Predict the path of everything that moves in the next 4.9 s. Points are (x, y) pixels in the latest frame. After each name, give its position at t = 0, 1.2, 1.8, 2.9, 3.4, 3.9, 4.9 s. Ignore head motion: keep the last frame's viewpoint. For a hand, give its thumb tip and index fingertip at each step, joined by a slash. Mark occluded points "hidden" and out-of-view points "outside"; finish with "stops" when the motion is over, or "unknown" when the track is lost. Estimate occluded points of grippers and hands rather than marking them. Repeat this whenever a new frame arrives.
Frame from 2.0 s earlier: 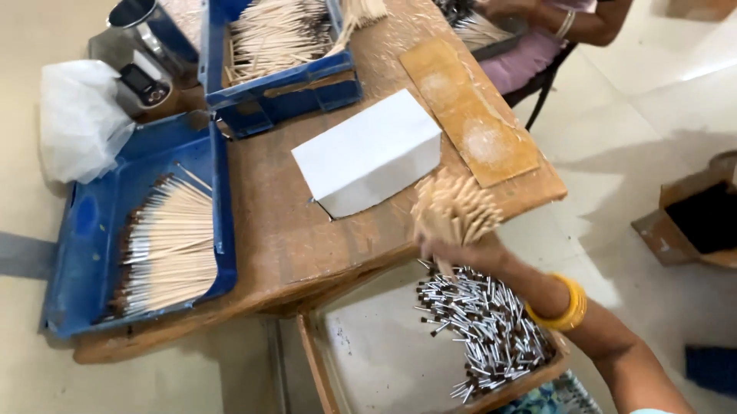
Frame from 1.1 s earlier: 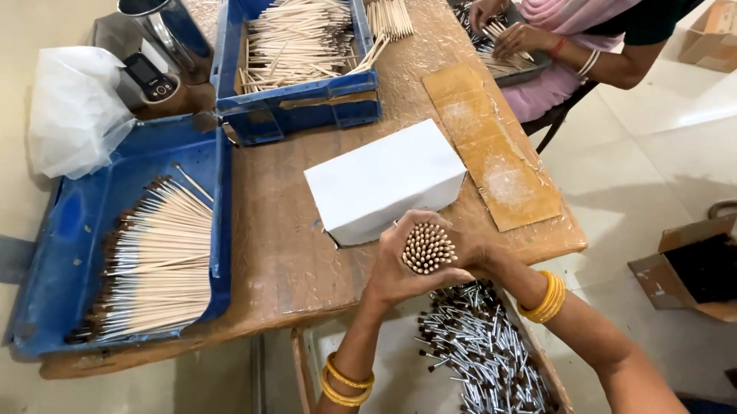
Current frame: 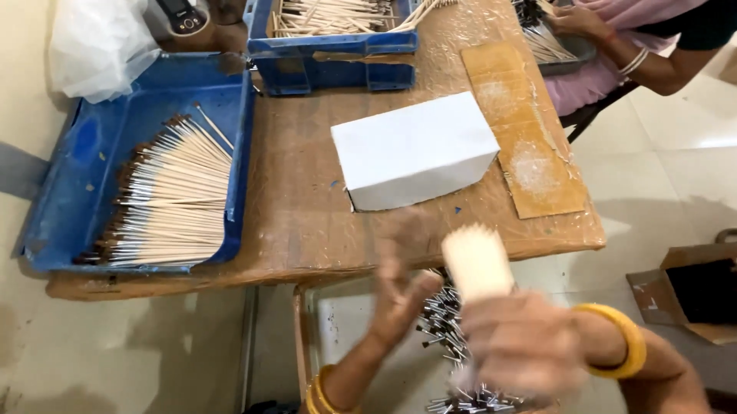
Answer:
bundle of wooden sticks: (484, 282) (487, 189) (438, 116) (414, 122) (429, 114) (566, 80) (560, 192)
white cardboard box: (415, 152) (390, 111) (216, 92) (238, 97) (318, 96) (400, 147) (392, 148)
left hand: (433, 276)/(409, 221) (340, 188)/(307, 142) (216, 175)/(236, 149) (229, 183)/(247, 159) (270, 172)/(275, 157) (360, 193)/(334, 141) (364, 203)/(341, 144)
right hand: (458, 364)/(471, 354) (490, 157)/(499, 166) (428, 88)/(442, 92) (388, 109)/(405, 110) (410, 87)/(425, 92) (554, 41)/(568, 50) (532, 176)/(543, 179)

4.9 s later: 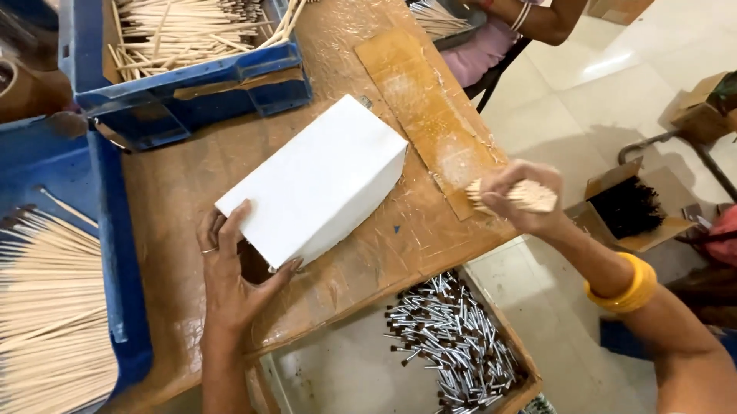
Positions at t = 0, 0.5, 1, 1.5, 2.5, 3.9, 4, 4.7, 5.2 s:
bundle of wooden sticks: (515, 195) (518, 219) (452, 400) outside outside outside outside outside outside
white cardboard box: (314, 184) (319, 192) (305, 230) stops
thin wooden paintbrush: hidden hidden hidden hidden (395, 396) outside stops
left hand: (297, 264)/(244, 203) (303, 283)/(245, 219) outside/(418, 402) outside outside/(369, 412) outside outside outside outside
right hand: (480, 182)/(493, 183) (483, 208)/(498, 206) (445, 413)/(447, 386) outside (403, 348)/(402, 342) (396, 303)/(393, 287) (402, 299)/(392, 284) (398, 369)/(399, 372) (396, 302)/(392, 286)

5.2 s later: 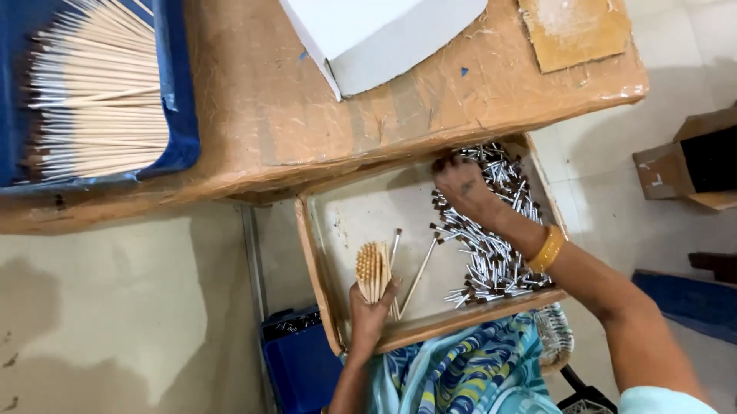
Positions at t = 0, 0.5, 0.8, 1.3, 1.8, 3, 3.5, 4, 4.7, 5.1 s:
bundle of wooden sticks: (373, 273) (374, 277) (375, 277) (400, 288) (361, 291) (394, 295) (401, 273) (363, 272) (365, 270) (373, 277)
thin wooden paintbrush: hidden (393, 270) (395, 276) (408, 257) (331, 241) stops
left hand: (397, 282)/(388, 277) (398, 285)/(398, 274) (401, 289)/(402, 278) (406, 297)/(396, 274) (386, 301)/(378, 298) (402, 299)/(387, 282) (395, 293)/(392, 263) (385, 281)/(379, 282) (390, 283)/(385, 277) (399, 287)/(397, 281)
right hand: (441, 181)/(441, 164) (426, 221)/(424, 225) (431, 226)/(430, 231) (432, 232)/(430, 233) (455, 187)/(446, 179) (419, 242)/(418, 229) outside/(559, 398) unknown

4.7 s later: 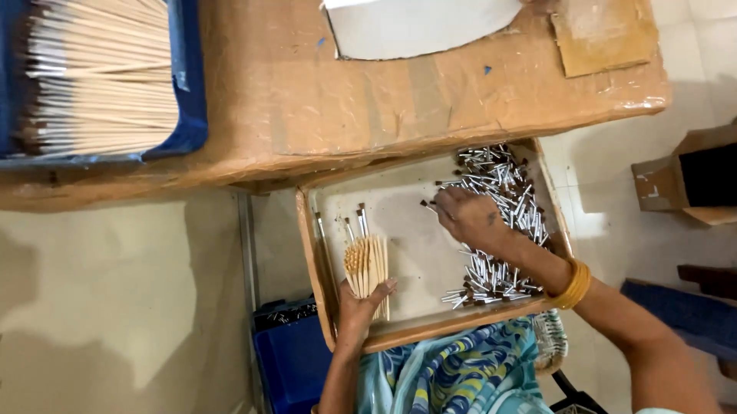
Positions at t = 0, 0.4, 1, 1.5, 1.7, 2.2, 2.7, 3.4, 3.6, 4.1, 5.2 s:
bundle of wooden sticks: (366, 268) (374, 275) (391, 287) (367, 276) (368, 276) (379, 289) (367, 276) (393, 285) (369, 275) (382, 285) (402, 305)
thin wooden paintbrush: hidden (407, 278) (402, 253) stops
thin wooden paintbrush: hidden hidden hidden hidden hidden hidden (404, 266) (418, 250) (408, 269) (411, 265) hidden
left hand: (390, 282)/(385, 276) (400, 287)/(398, 280) (392, 296)/(386, 275) (394, 285)/(393, 274) (395, 288)/(395, 278) (391, 300)/(384, 286) (394, 283)/(391, 276) (408, 288)/(398, 278) (399, 285)/(396, 279) (386, 292)/(375, 277) (414, 305)/(401, 288)
right hand: (443, 216)/(441, 206) (436, 223)/(434, 226) (424, 229)/(427, 219) (430, 223)/(427, 227) (435, 226)/(433, 232) (446, 203)/(439, 186) (428, 219)/(425, 221) (428, 231)/(428, 235) (431, 236)/(430, 236) (425, 205)/(435, 202) (425, 239)/(425, 245)

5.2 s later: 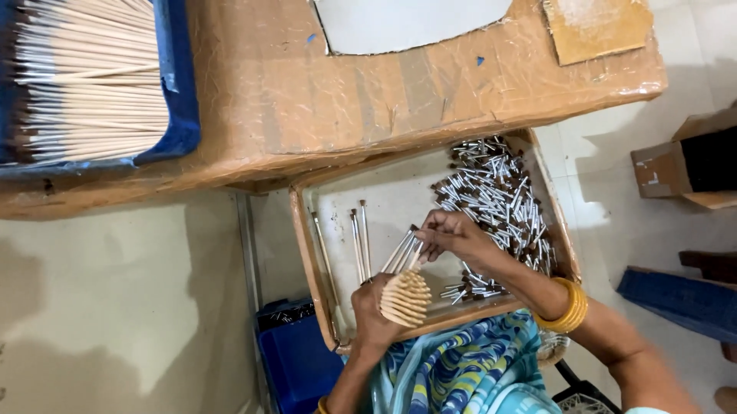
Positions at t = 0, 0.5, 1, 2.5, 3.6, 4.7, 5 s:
bundle of wooden sticks: (403, 299) (359, 280) (372, 272) (384, 285) (360, 285) (389, 287) (365, 290)
thin wooden paintbrush: (415, 258) (401, 263) hidden hidden hidden hidden hidden
thin wooden paintbrush: hidden hidden (405, 268) (413, 260) (415, 298) stops
left hand: (415, 299)/(402, 283) (384, 291)/(378, 281) (398, 280)/(397, 269) (409, 289)/(399, 271) (382, 292)/(381, 292) (404, 289)/(395, 275) (386, 294)/(380, 283)
right hand: (424, 233)/(425, 239) (461, 189)/(457, 167) (435, 219)/(433, 222) (425, 234)/(426, 237) (443, 173)/(443, 170) (418, 238)/(418, 242) (433, 188)/(432, 175)

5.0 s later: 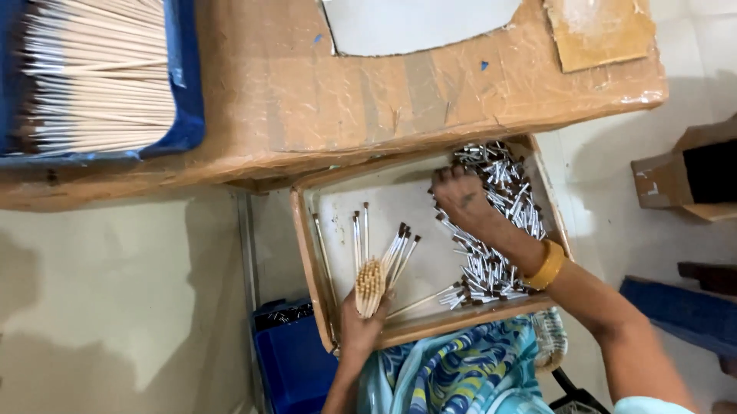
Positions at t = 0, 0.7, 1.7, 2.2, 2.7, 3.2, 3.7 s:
bundle of wooden sticks: (368, 289) (373, 280) (363, 275) (390, 288) (394, 291) (361, 289) (371, 276)
thin wooden paintbrush: hidden hidden (421, 222) (413, 263) (414, 267) (412, 278) (412, 278)
left hand: (389, 294)/(383, 282) (398, 288)/(399, 277) (388, 284)/(388, 271) (405, 293)/(401, 279) (412, 293)/(405, 276) (382, 298)/(373, 287) (393, 283)/(396, 272)
right hand: (439, 188)/(439, 175) (427, 230)/(427, 234) (426, 209)/(424, 207) (422, 241)/(425, 244) (423, 241)/(424, 246) (443, 198)/(435, 189) (430, 220)/(428, 224)

